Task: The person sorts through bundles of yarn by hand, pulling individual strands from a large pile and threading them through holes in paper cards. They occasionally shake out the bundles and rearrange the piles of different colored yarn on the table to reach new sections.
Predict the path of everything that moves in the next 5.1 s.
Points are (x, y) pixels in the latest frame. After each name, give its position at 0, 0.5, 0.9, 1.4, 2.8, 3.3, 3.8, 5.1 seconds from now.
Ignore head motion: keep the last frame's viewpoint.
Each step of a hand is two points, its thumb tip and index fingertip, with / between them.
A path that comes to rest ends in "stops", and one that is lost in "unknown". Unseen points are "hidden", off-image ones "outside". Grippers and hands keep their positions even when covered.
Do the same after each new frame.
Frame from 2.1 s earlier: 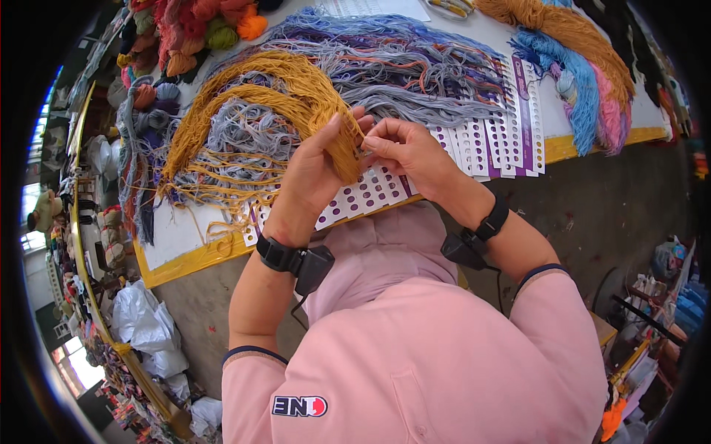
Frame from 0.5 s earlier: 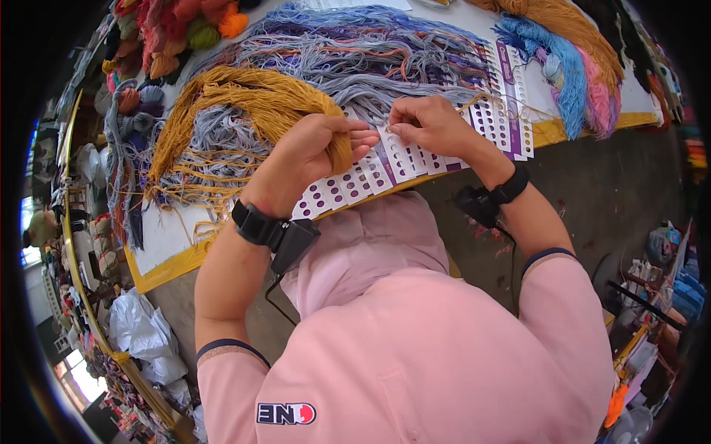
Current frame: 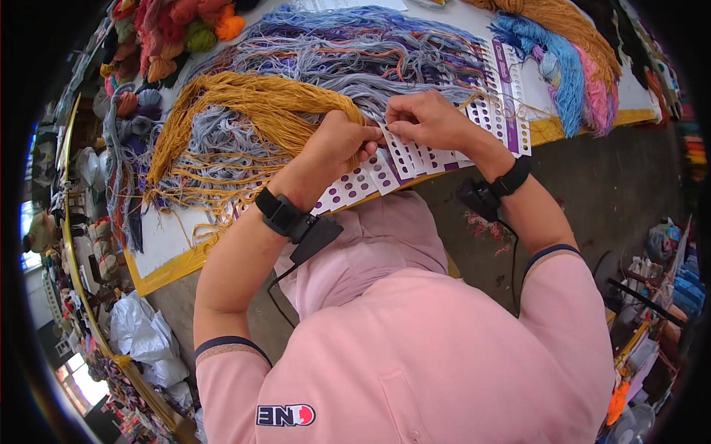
mustard yellow yarn bundle: (250, 97) (249, 95) (238, 95) (235, 107) (232, 107) (228, 107) (227, 104) (217, 110)
mustard yarn strand: (505, 104) (374, 125) (352, 117) hidden hidden hidden hidden hidden
mustard yarn strand: hidden hidden hidden hidden hidden (355, 127) hidden (368, 114)
left hand: (381, 132)/(384, 130) (359, 118)/(363, 122) (221, 94)/(230, 90) (326, 103)/(356, 101) (311, 106)/(345, 96) (270, 103)/(275, 109) (272, 96)/(308, 75) (243, 97)/(249, 103)
right hand: (397, 128)/(397, 127) (394, 129)/(397, 125) (391, 127)/(393, 129) (379, 128)/(380, 125) (345, 129)/(343, 128) (384, 130)/(382, 136) (420, 92)/(413, 101) (425, 117)/(415, 121)

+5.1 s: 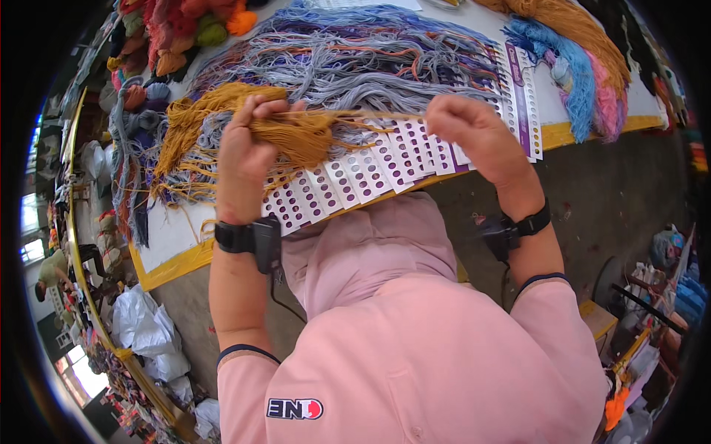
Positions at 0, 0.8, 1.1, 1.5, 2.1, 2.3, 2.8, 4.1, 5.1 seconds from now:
mustard yellow yarn bundle: (228, 105) (270, 96) (269, 99) (272, 98) (270, 100) (211, 95) (254, 103) (224, 104) (255, 107)
mustard yarn strand: (383, 114) (515, 118) (514, 116) (403, 117) (405, 117) (350, 112) hidden hidden hidden
mustard yarn strand: hidden hidden hidden hidden hidden hidden hidden (476, 74) (427, 126)
left hand: (255, 93)/(261, 99) (375, 117)/(388, 122) (397, 129)/(402, 129) (394, 126)/(391, 129) (390, 117)/(392, 120) (182, 77)/(188, 75) (347, 101)/(377, 98) (134, 114)/(138, 109) (386, 142)/(391, 144)
right hand: (441, 119)/(430, 122) (422, 117)/(424, 120) (417, 120)/(419, 121) (419, 119)/(421, 120) (418, 123)/(420, 126) (421, 122)/(422, 128) (397, 125)/(402, 123) (607, 116)/(598, 103) (401, 154)/(390, 154)

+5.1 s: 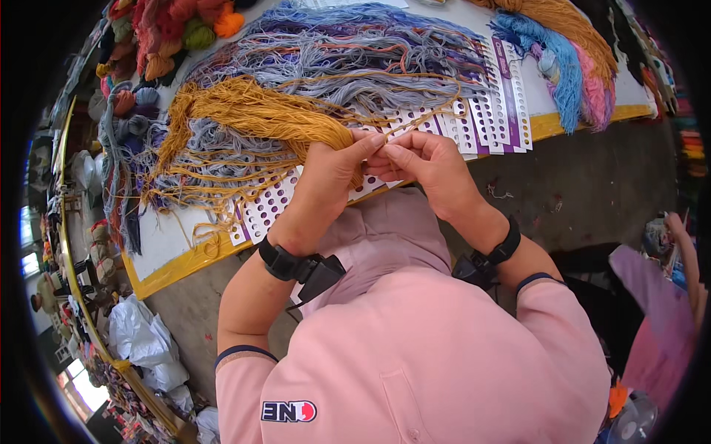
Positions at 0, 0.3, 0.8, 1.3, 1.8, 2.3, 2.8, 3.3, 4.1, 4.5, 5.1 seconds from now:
mustard yellow yarn bundle: (244, 107) (245, 105) (167, 145) (171, 119) (267, 90) (271, 90) (267, 91) (262, 99) (263, 99) (221, 96) (216, 97)
mustard yarn strand: (417, 120) (424, 120) (444, 122) (428, 118) (408, 113) (503, 94) (403, 114) (366, 96) (395, 114) (353, 102) hidden
left hand: (376, 137)/(382, 139) (347, 120)/(359, 124) (79, 200)/(77, 185) (185, 81)/(190, 86) (402, 119)/(401, 123) (404, 119)/(406, 121) (392, 115)/(393, 116) (243, 62)/(247, 60) (383, 117)/(380, 111) (177, 85)/(180, 81) (263, 81)/(265, 96)
right hand: (392, 149)/(381, 149) (417, 141)/(404, 142) (612, 121)/(612, 125) (552, 75)/(548, 74) (421, 117)/(416, 115) (419, 112)/(421, 114) (417, 117)/(421, 114) (425, 113)/(424, 116) (414, 111)/(417, 112) (403, 116)/(403, 115) outside

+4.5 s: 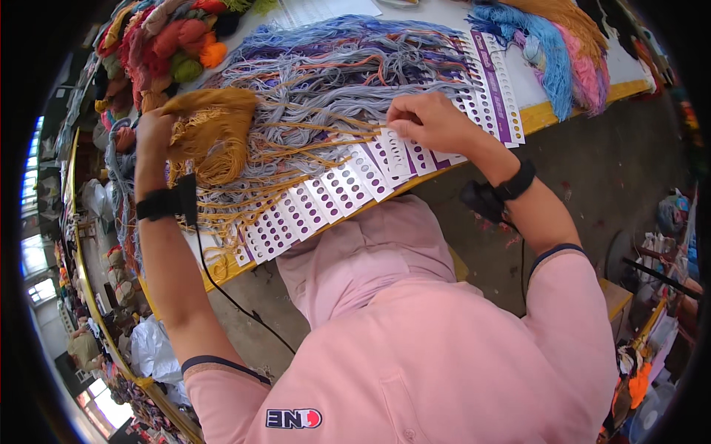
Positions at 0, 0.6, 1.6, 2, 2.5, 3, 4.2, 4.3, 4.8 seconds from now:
mustard yellow yarn bundle: (211, 128) (204, 131) (217, 127) (227, 134) (223, 137) (220, 137) (263, 123) (263, 126) (265, 118)
mustard yarn strand: hidden hidden hidden (314, 127) (324, 134) (329, 112) (513, 90) (512, 89) (405, 120)
left hand: (168, 123)/(170, 119) (247, 110)/(251, 124) (268, 88)/(304, 79) (293, 124)/(326, 108) (313, 137)/(317, 116) (169, 159)/(174, 129) (408, 134)/(409, 134) (404, 133)/(405, 135) (387, 116)/(395, 124)
right hand: (380, 129)/(381, 127) outside (403, 147)/(400, 137) (326, 139)/(325, 148) (336, 145)/(335, 148) (470, 78)/(462, 77) (425, 121)/(424, 121) (422, 123)/(422, 123) (421, 126)/(421, 122)

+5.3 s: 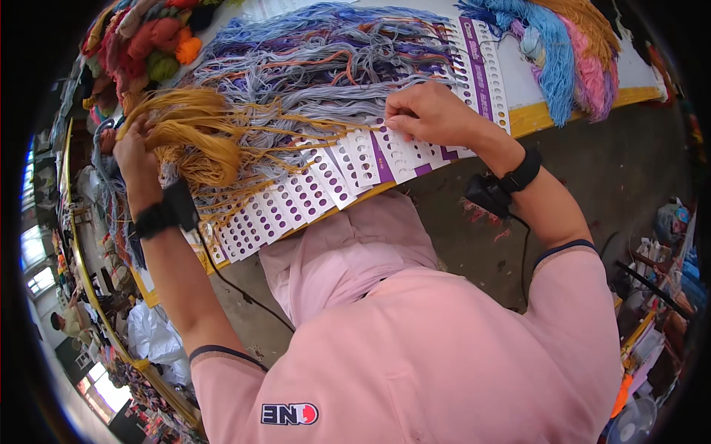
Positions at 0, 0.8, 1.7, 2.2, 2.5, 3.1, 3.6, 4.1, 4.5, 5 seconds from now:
mustard yellow yarn bundle: (191, 128) (226, 113) (161, 136) (246, 104) (250, 101) (247, 101) (250, 99) (245, 100) (245, 102) (252, 103)
mustard yarn strand: hidden (333, 110) (451, 84) (505, 81) (507, 81) (505, 92) (398, 110) (395, 113) (387, 126) (404, 119)
left hand: (149, 110)/(156, 104) (315, 99)/(348, 88) (135, 104)/(133, 114) (398, 122)/(400, 126) (396, 128)/(395, 131) (382, 118)/(382, 120) (389, 113)/(394, 113) (389, 110)/(393, 113) (366, 102)/(368, 102) (396, 123)/(396, 125)
right hand: (394, 123)/(397, 125) (342, 122)/(343, 127) (628, 79)/(619, 69) (415, 116)/(414, 115) (416, 108)/(416, 108) (410, 113)/(414, 112) (404, 111)/(410, 117) (401, 107)/(407, 112) (403, 108)/(410, 112) (404, 113)/(410, 120)

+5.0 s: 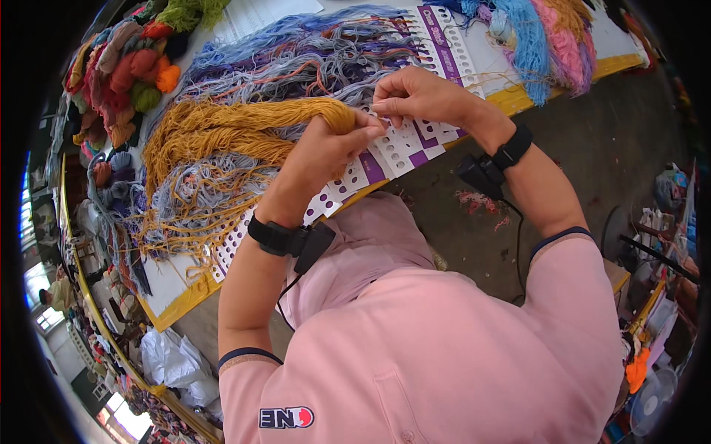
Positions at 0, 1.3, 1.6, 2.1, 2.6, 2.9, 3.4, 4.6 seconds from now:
mustard yellow yarn bundle: (224, 125) (209, 137) (207, 136) (195, 141) (183, 149) (215, 114) (223, 113) (191, 132)
mustard yarn strand: hidden (318, 120) (314, 132) (322, 128) (433, 96) (486, 89) (480, 88) (336, 104)
left hand: (368, 123)/(369, 125) (291, 114)/(325, 101) (285, 114)/(321, 100) (249, 126)/(282, 126) (161, 119)/(172, 120) (357, 102)/(371, 106) (377, 108)/(376, 109) (246, 93)/(273, 84)
right hand: (376, 112)/(383, 118) (326, 126)/(326, 133) (322, 139)/(326, 143) (363, 124)/(358, 132) (568, 46)/(564, 43) (395, 99)/(400, 101) (389, 97)/(394, 100) (385, 104)/(387, 102)

